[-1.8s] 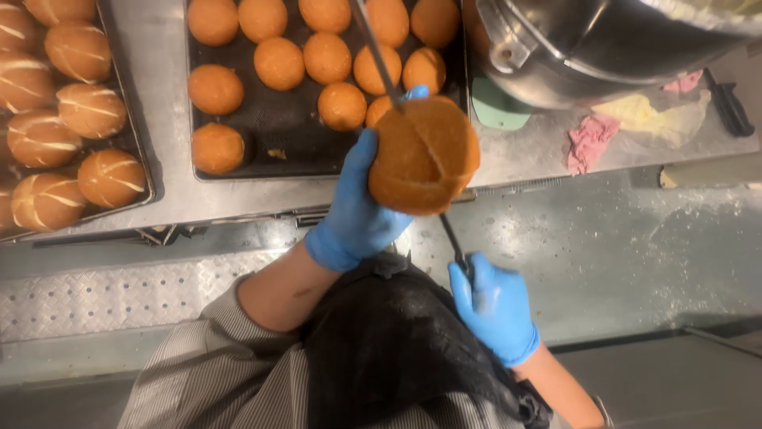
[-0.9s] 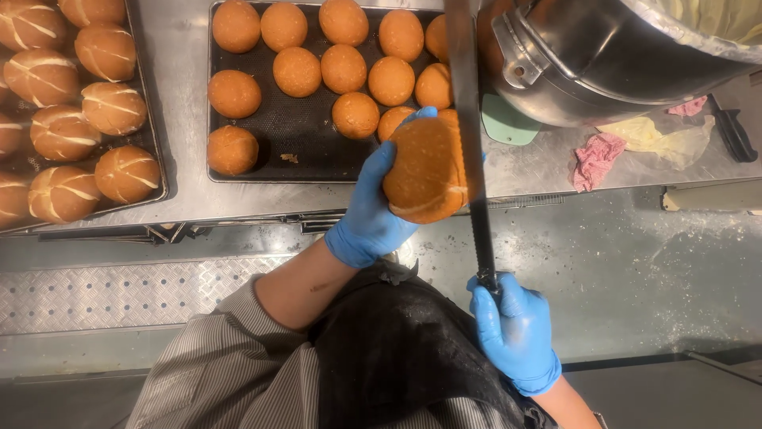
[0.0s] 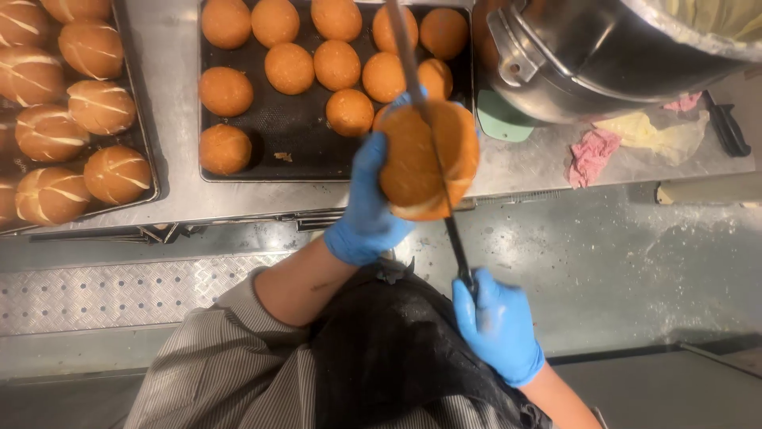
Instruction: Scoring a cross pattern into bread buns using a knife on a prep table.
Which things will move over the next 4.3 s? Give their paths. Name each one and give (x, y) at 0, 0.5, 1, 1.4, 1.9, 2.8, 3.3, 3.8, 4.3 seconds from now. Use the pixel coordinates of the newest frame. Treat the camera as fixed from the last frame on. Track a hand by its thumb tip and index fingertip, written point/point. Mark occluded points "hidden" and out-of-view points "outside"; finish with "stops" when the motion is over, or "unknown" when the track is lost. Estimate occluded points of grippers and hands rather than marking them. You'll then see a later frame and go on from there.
long serrated knife: (435, 155) (429, 152) (377, 130) (381, 120) (431, 128) (408, 120) (442, 140) (426, 146) (438, 131)
round golden bun: (429, 160) (431, 172) (379, 155) (293, 122) (280, 150) stops
round golden bun: (350, 112) (350, 112) (350, 112) (350, 112) (350, 112) (365, 124) (432, 164) (441, 164) (457, 181)
left hand: (389, 145)/(430, 117) (389, 149)/(436, 114) (364, 167)/(364, 135) (287, 119)/(283, 105) (335, 117)/(337, 102) (300, 85)/(378, 78) (394, 154)/(440, 126) (410, 156)/(458, 130) (444, 207)/(441, 153)
right hand: (458, 283)/(467, 287) (448, 280)/(458, 283) (418, 242)/(422, 252) (409, 226)/(420, 230) (418, 239)/(422, 247) (424, 257)/(425, 251) (458, 263)/(463, 259) (458, 272)/(467, 273) (464, 265)/(470, 270)

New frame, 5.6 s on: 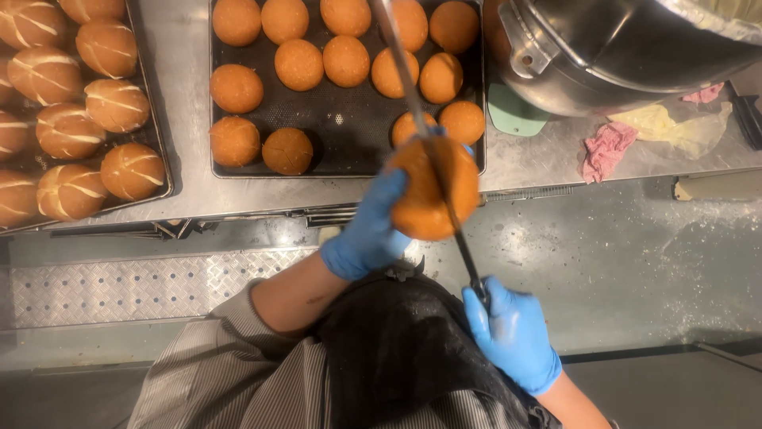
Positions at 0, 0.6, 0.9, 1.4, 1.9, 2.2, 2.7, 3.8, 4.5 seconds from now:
long serrated knife: (432, 155) (427, 151) (417, 145) (375, 161) (451, 148) (449, 151) (451, 142) (404, 131) (453, 123)
round golden bun: (433, 187) (442, 188) (443, 201) (412, 190) (393, 174) (414, 185) (446, 206) (427, 198) (352, 127)
left hand: (395, 170)/(443, 137) (416, 179)/(445, 137) (407, 183)/(440, 143) (368, 162)/(424, 158) (356, 151)/(413, 119) (375, 171)/(431, 129) (404, 187)/(447, 147) (376, 181)/(428, 140) (338, 120)/(328, 98)
right hand: (465, 287)/(477, 294) (454, 274)/(470, 279) (452, 273)/(469, 280) (469, 272)/(489, 269) (466, 287)/(466, 280) (464, 285)/(465, 282) (458, 284)/(462, 283) (445, 274)/(456, 278) (461, 253)/(469, 259)

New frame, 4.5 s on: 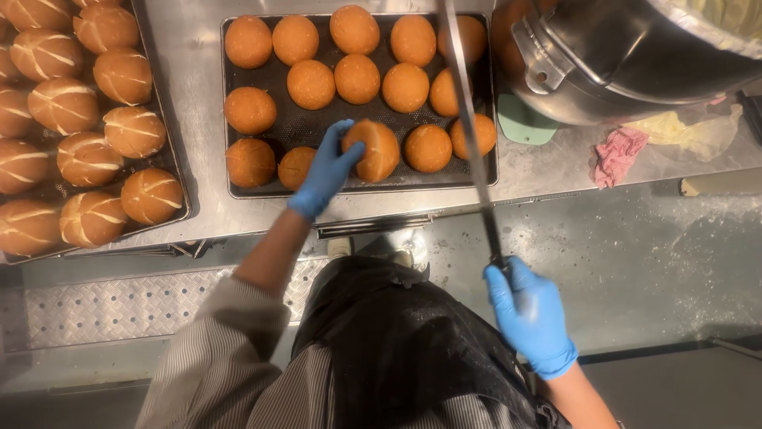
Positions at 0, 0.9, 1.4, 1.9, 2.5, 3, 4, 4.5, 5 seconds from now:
long serrated knife: (472, 143) (502, 180) (477, 143) (466, 146) (485, 146) (471, 141) (470, 161) (471, 158) (451, 158)
round golden bun: (371, 150) (348, 157) stops
round golden bun: (427, 148) (438, 163) (453, 149) (468, 187) (511, 229) (518, 228) (481, 205) (497, 223) (487, 209)
left hand: (354, 141)/(343, 120) (440, 168)/(428, 153) (395, 135)/(446, 123) (423, 179)/(464, 149) (469, 225)/(494, 185) (471, 232)/(503, 202) (431, 182)/(471, 148) (449, 199)/(483, 164) (437, 186)/(479, 155)
right hand: (485, 272)/(492, 277) (502, 282)/(508, 291) (499, 291)/(496, 286) (495, 295)/(499, 293) (494, 289)/(503, 289) (494, 287)/(500, 283) (501, 299)/(511, 303) (494, 291)/(506, 296) (487, 286)/(501, 290)

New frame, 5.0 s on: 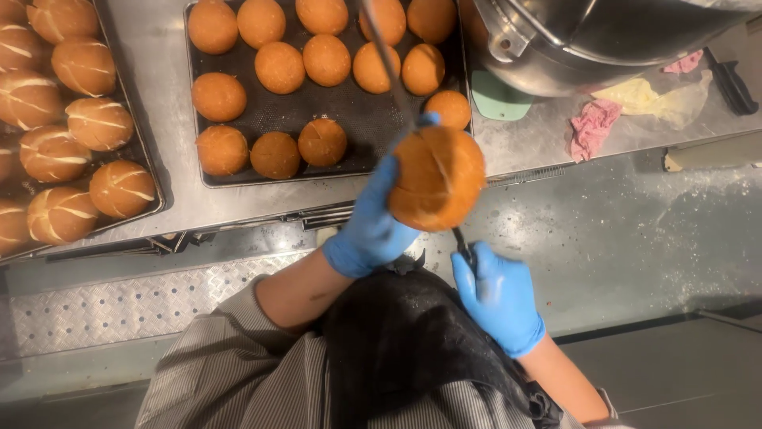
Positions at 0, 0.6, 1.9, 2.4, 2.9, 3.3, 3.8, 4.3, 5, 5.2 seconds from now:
long serrated knife: (417, 137) (406, 152) (412, 137) (402, 116) (416, 132) (461, 179) (514, 155) (464, 232) (411, 82) (400, 81)
round golden bun: (436, 178) (399, 166) (418, 157) (416, 144) (378, 114) (366, 131) stops
round golden bun: (448, 112) (448, 112) (448, 112) (448, 112) (448, 112) (448, 112) (444, 126) (422, 126) (378, 114) (404, 126)
left hand: (393, 161)/(437, 130) (352, 142)/(411, 132) (381, 149)/(421, 120) (391, 147)/(396, 113) (366, 109)/(367, 94) (375, 128)/(391, 115) (451, 132)/(439, 103) (410, 125)/(413, 113) (324, 105)/(378, 86) (352, 120)/(406, 98)
right hand: (456, 263)/(470, 266) (486, 277)/(499, 273) (447, 273)/(458, 276) (432, 236)/(444, 239) (424, 226)/(436, 233) (448, 250)/(456, 263) (471, 272)/(473, 287) (469, 283)/(477, 296) (449, 251)/(457, 245) (451, 244)/(458, 235)

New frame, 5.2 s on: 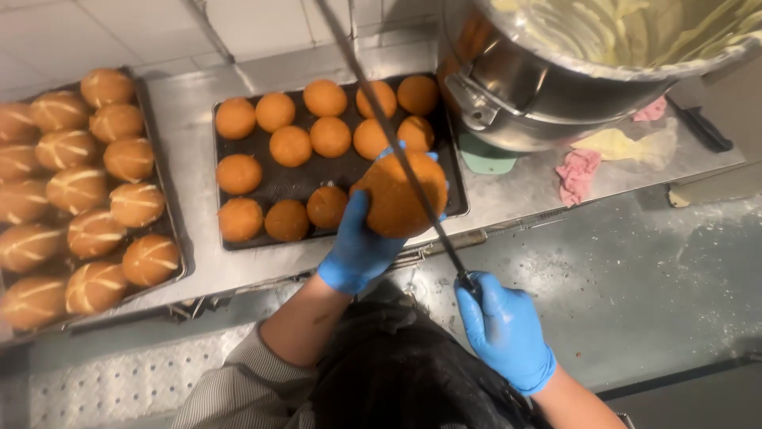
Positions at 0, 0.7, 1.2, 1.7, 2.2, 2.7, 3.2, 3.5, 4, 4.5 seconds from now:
long serrated knife: (399, 155) (434, 169) (413, 188) (410, 176) (411, 210) (421, 196) (422, 196) (416, 196) (402, 203) (437, 196)
round golden bun: (404, 193) (452, 211) (445, 205) (449, 235) (419, 244) (423, 243) (439, 254) (431, 243) (419, 232) (394, 225)
left hand: (361, 190)/(405, 167) (410, 205)/(440, 179) (404, 203)/(439, 173) (425, 253)/(424, 209) (380, 213)/(429, 203) (383, 223)/(418, 196) (393, 239)/(423, 204) (389, 226)/(420, 193) (364, 206)/(420, 186) (357, 205)/(397, 179)
right hand: (457, 292)/(463, 282) (468, 303)/(481, 300) (469, 317)/(481, 314) (473, 309)/(483, 308) (477, 322)/(488, 314) (466, 327)/(476, 326) (464, 320)/(478, 321) (461, 325)/(472, 323) (471, 312)/(484, 307) (470, 324)/(470, 318)

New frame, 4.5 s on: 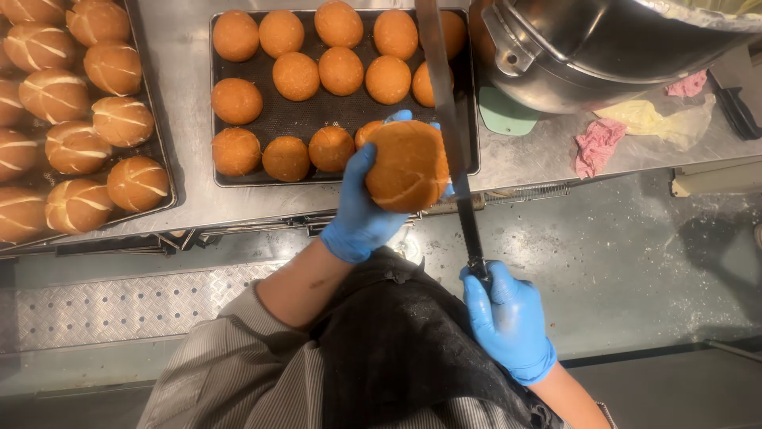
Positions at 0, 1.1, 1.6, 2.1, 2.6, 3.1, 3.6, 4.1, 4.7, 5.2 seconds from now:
long serrated knife: (452, 143) (457, 154) (459, 149) (439, 127) (509, 136) (466, 117) (403, 105) (339, 96) (410, 114) (474, 143)
round golden bun: (406, 166) (448, 174) (464, 171) (440, 146) (443, 150) (447, 154) (447, 154) (447, 154) (447, 154) hidden
round golden bun: (237, 100) (237, 100) (237, 100) (237, 100) (237, 100) (246, 110) (253, 119) (237, 63) (330, 79) (462, 144)
left hand: (367, 141)/(412, 118) (410, 161)/(457, 133) (419, 157)/(459, 131) (422, 144)/(417, 118) (441, 139)/(436, 124) (284, 107)/(259, 67) (262, 129)/(241, 97) (206, 56)/(260, 59) (285, 78)/(368, 59) (422, 140)/(489, 132)
right hand: (468, 279)/(469, 274) (468, 285)/(476, 284) (467, 265)/(475, 265) (466, 240)/(471, 246) (500, 251)/(508, 254) (458, 226)/(467, 235) (404, 209)/(417, 211) (347, 220)/(357, 217) (403, 253)/(407, 248) (466, 285)/(473, 283)

